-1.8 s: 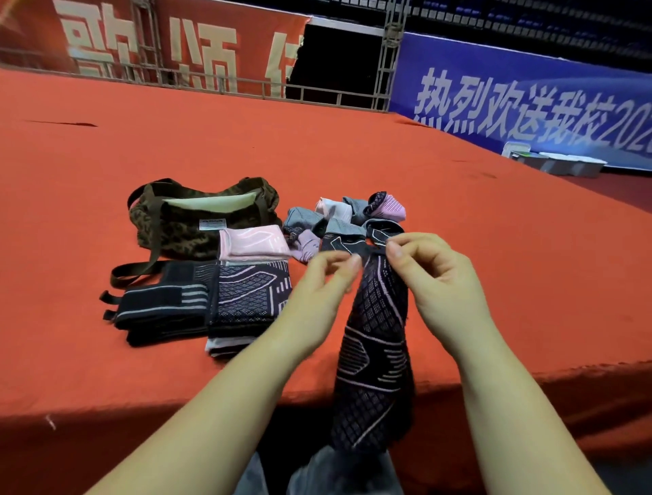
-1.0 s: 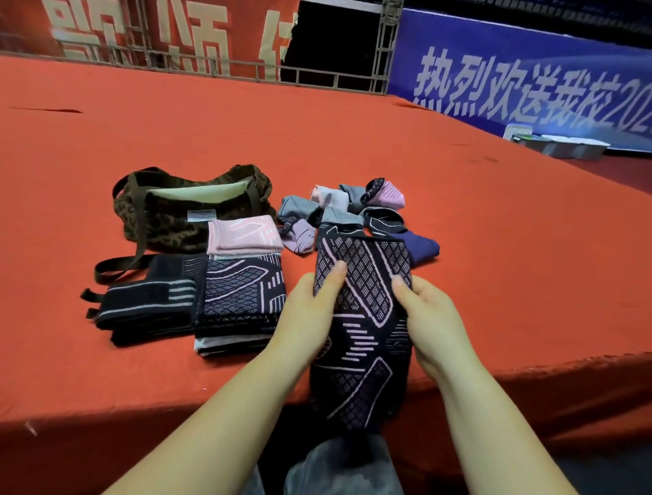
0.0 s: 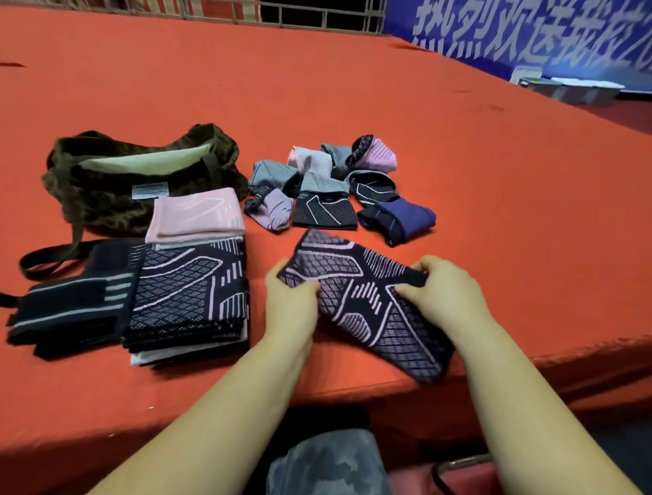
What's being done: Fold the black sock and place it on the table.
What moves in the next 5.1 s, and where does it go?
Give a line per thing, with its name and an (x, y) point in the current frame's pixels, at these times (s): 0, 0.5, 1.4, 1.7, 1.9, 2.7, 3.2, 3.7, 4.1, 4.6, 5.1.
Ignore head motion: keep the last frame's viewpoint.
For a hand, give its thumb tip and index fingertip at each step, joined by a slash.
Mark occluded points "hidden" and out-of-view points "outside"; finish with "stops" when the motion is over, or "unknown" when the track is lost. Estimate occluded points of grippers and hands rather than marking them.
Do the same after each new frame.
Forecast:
black sock with pink pattern: (367, 303) (376, 306) (372, 310) (369, 307) (356, 303) (333, 302) (328, 304) (338, 299) (351, 274) (318, 204) (179, 180)
left hand: (324, 280)/(306, 259) (347, 296)/(340, 267) (457, 385)/(441, 354) (425, 323)/(433, 315) (399, 298)/(407, 295) (295, 307)/(301, 288) (318, 300)/(307, 272) (317, 309)/(299, 276) (322, 256)/(319, 271) (278, 194)/(284, 214) (139, 166)/(150, 190)
right hand: (395, 283)/(407, 277) (347, 307)/(354, 279) (447, 328)/(457, 353) (468, 308)/(456, 302) (442, 304)/(455, 278) (328, 262)/(331, 262) (331, 294)/(322, 269) (348, 300)/(362, 295) (360, 263)/(350, 258) (335, 184)/(324, 179) (203, 173)/(205, 179)

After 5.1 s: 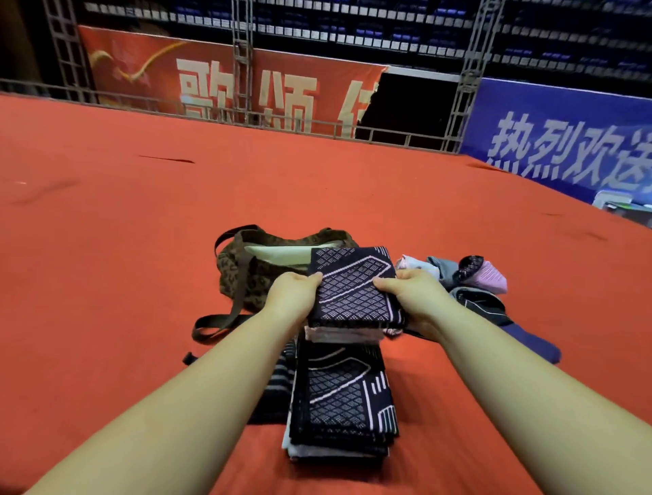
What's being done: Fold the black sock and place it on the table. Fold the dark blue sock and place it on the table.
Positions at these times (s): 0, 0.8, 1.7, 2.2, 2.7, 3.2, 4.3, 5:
black sock with pink pattern: (351, 289) (340, 307) (336, 316) (349, 312) (336, 309) stops
dark blue sock with purple pattern: (530, 344) (530, 344) (530, 344) (530, 344) (530, 344) (506, 340) (482, 310) (404, 302)
left hand: (319, 271)/(323, 291) (312, 295)/(298, 303) (336, 324)/(323, 292) (341, 320)/(327, 292) (467, 363)/(465, 345) (510, 355)/(490, 334) (489, 300)/(455, 292) (394, 270)/(394, 262)
right hand: (368, 284)/(367, 289) (357, 301)/(373, 291) (344, 317)/(344, 293) (364, 314)/(370, 287) (492, 355)/(502, 330) (505, 351)/(510, 332) (497, 292)/(487, 303) (406, 251)/(405, 274)

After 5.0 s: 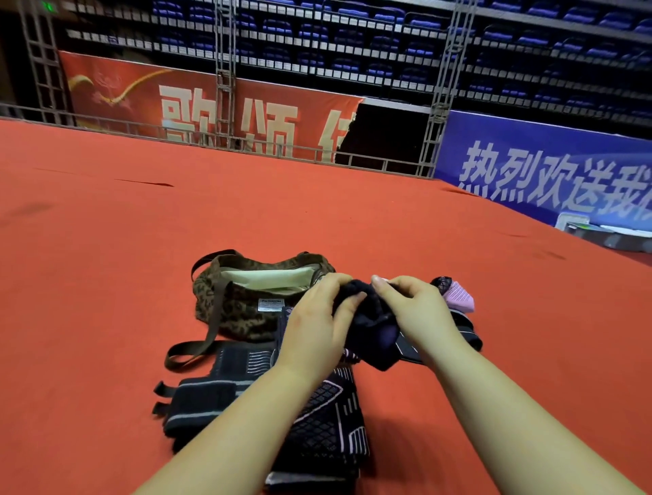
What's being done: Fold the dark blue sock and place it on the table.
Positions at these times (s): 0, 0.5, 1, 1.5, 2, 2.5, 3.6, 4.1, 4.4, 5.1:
dark blue sock with purple pattern: (369, 325) (319, 287) (323, 289) (320, 263) (352, 271) (344, 292) (321, 274) (305, 271) (324, 264) (357, 272)
left hand: (359, 295)/(360, 287) (256, 246)/(261, 248) (285, 237)/(298, 246) (258, 198)/(268, 208) (310, 252)/(310, 279) (359, 235)/(371, 234) (327, 212)/(341, 220) (296, 212)/(309, 219) (314, 208)/(334, 211) (356, 233)/(357, 237)
right hand: (372, 276)/(372, 297) (397, 291)/(412, 315) (378, 262)/(371, 276) (360, 279)/(359, 279) (400, 229)/(396, 232) (380, 207)/(390, 202) (373, 211)/(376, 219) (393, 203)/(391, 226) (400, 193)/(394, 230) (405, 172)/(425, 207)

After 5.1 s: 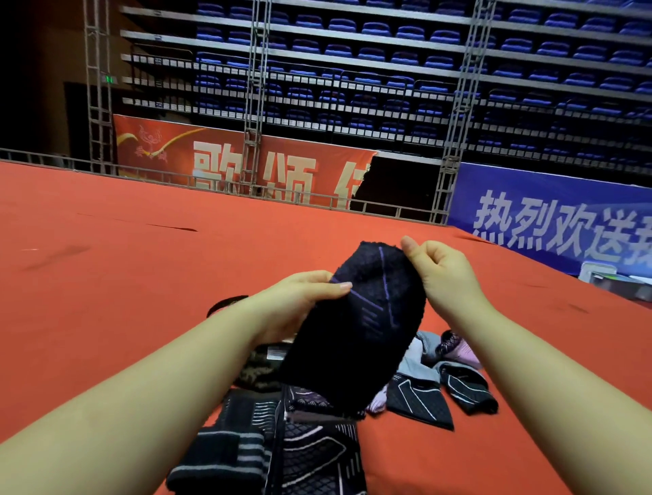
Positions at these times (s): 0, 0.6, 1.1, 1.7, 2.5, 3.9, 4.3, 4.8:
dark blue sock with purple pattern: (357, 327) (393, 343) (422, 384) outside outside outside outside outside
left hand: (356, 290)/(358, 293) (376, 258)/(397, 276) (392, 304)/(390, 315) (401, 435)/(392, 414) outside outside/(439, 487) outside/(426, 487) outside
right hand: (401, 236)/(420, 268) (403, 335)/(390, 329) (422, 366)/(416, 357) (518, 475)/(520, 474) outside outside/(442, 485) outside outside/(475, 488)

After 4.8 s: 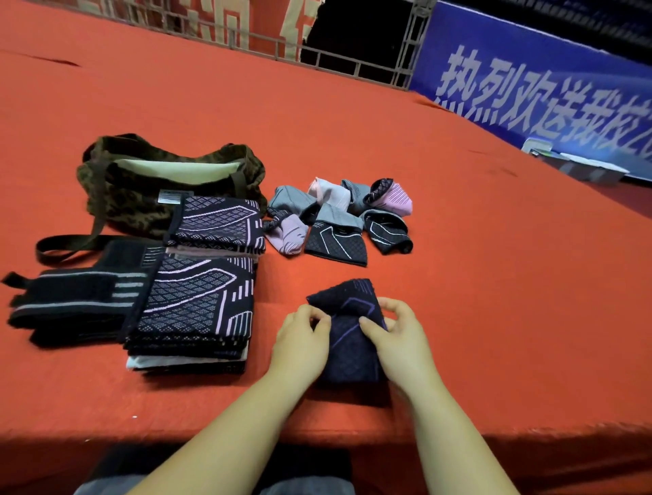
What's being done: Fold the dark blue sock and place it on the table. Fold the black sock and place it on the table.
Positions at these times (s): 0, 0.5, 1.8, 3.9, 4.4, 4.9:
dark blue sock with purple pattern: (348, 330) (364, 256) (211, 224) (221, 223) stops
black sock with white pattern: (337, 238) (337, 238) (337, 238) (334, 236) (340, 260) (341, 327)
left hand: (327, 315)/(332, 320) (342, 256)/(359, 262) (197, 225)/(201, 199) unknown
right hand: (361, 321)/(368, 305) (382, 239)/(379, 217) (239, 216)/(244, 196) (351, 268)/(349, 259) (361, 289)/(356, 278) (359, 372)/(355, 349)

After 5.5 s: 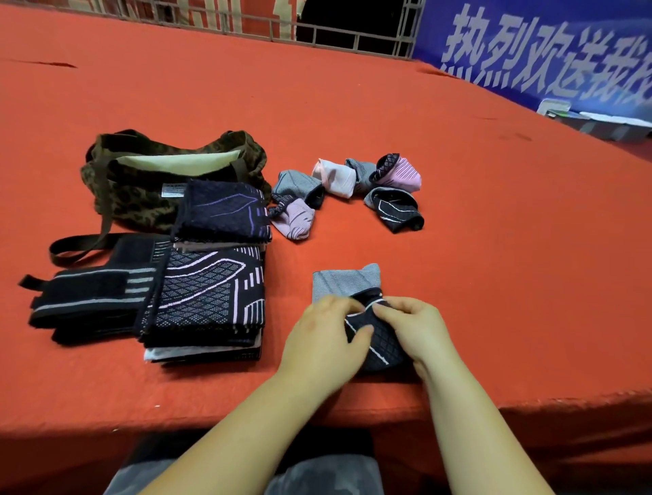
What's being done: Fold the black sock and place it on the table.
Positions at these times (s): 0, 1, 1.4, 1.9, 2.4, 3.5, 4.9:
black sock with white pattern: (362, 318) (405, 302) (412, 283) (411, 328) (396, 325) (406, 328) (393, 328)
left hand: (371, 320)/(366, 307) (364, 260)/(369, 265) (317, 247)/(346, 250) (323, 245)/(328, 253) (362, 340)/(347, 319) (375, 291)/(369, 268) (314, 256)/(327, 261)
right hand: (373, 309)/(370, 304) (412, 268)/(413, 272) (473, 264)/(471, 266) (442, 302)/(448, 304) (383, 331)/(388, 315) (407, 297)/(397, 292) (460, 330)/(469, 318)

